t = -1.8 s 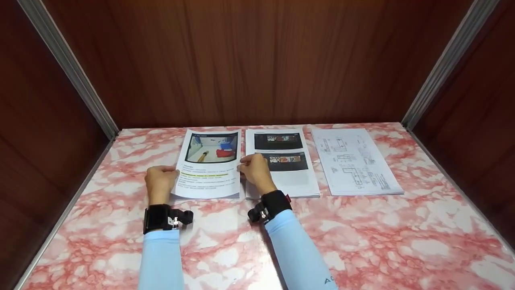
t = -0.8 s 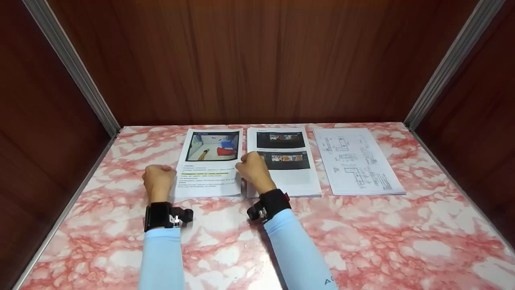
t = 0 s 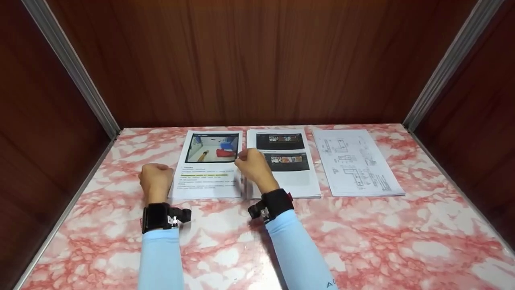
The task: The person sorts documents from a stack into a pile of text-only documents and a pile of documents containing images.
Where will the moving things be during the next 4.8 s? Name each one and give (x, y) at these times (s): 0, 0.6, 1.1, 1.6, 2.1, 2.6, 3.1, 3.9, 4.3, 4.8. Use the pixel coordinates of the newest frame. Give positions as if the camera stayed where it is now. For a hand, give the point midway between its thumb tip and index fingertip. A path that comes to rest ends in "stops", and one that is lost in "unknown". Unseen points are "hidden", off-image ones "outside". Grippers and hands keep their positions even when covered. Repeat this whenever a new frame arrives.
left hand: (173, 166) (210, 140) (259, 166) (257, 167) (255, 167) (257, 163) (258, 168) (257, 173) (253, 175) (252, 171)
right hand: (242, 155) (276, 134) (318, 165) (315, 172) (314, 171) (313, 162) (314, 168) (313, 172) (315, 169) (313, 167)

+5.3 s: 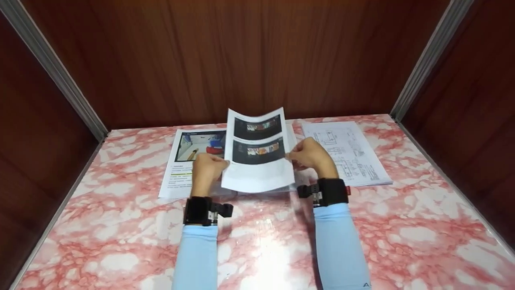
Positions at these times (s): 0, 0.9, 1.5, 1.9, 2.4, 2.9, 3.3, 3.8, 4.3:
sheet with two dark screenshots: (258, 152) (198, 151) (199, 156) (199, 160) stops
left hand: (230, 160) (168, 154) (171, 160) (172, 162) (172, 164) (169, 165) stops
right hand: (291, 154) (230, 154) (232, 161) (233, 163) (233, 164) (236, 160) (232, 157) (227, 159) (227, 158)

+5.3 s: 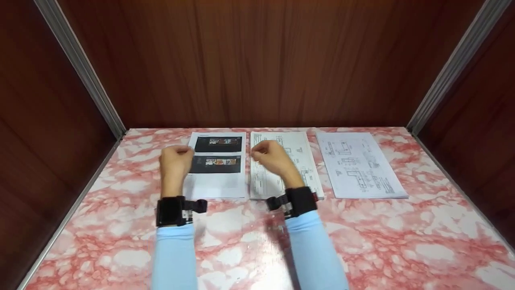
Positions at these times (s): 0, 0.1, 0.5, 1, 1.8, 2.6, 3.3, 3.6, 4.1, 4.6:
technical drawing sheet: (286, 163) (286, 163) (286, 163) (286, 163) (285, 164) (285, 164) (291, 163) (297, 165) stops
left hand: (197, 146) (209, 143) (249, 154) (253, 169) (258, 174) (257, 172) (262, 169) (263, 170) (266, 167) (269, 167)
right hand: (256, 150) (268, 147) (314, 150) (319, 172) (316, 173) (315, 171) (325, 163) (332, 164) (329, 166) (328, 162)

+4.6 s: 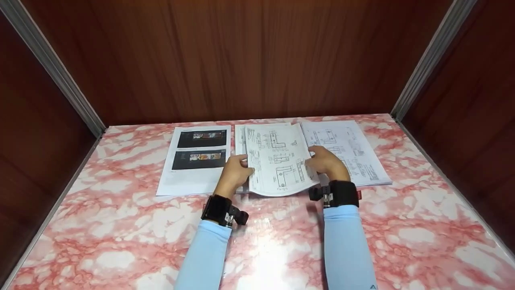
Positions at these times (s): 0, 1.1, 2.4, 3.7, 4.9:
technical drawing sheet: (279, 159) (278, 148) (327, 129) (345, 150) (344, 152)
left hand: (254, 159) (252, 153) (300, 142) unknown
right hand: (312, 152) (311, 146) (366, 134) (382, 153) (381, 155)

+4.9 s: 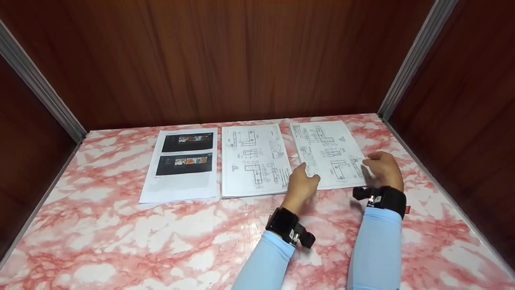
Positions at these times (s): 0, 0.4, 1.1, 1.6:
left hand: (314, 166) (314, 165) (315, 151) (289, 137)
right hand: (368, 156) (369, 155) (382, 122) (351, 105)

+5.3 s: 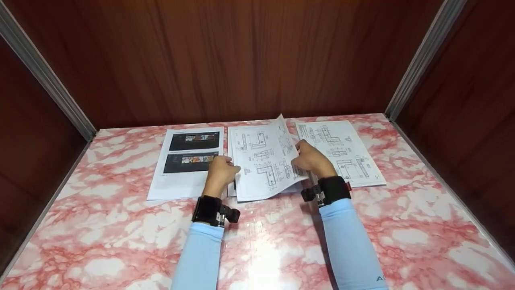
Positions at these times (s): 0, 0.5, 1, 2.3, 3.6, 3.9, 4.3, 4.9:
technical drawing sheet: (266, 160) (265, 158) (266, 152) (263, 157) (291, 137) (331, 131) (346, 135) (342, 148)
left hand: (238, 161) (242, 161) (240, 154) (236, 155) (262, 143) (299, 141) (320, 152) (322, 162)
right hand: (299, 154) (297, 154) (296, 150) (295, 156) (329, 139) (371, 137) (389, 143) (381, 151)

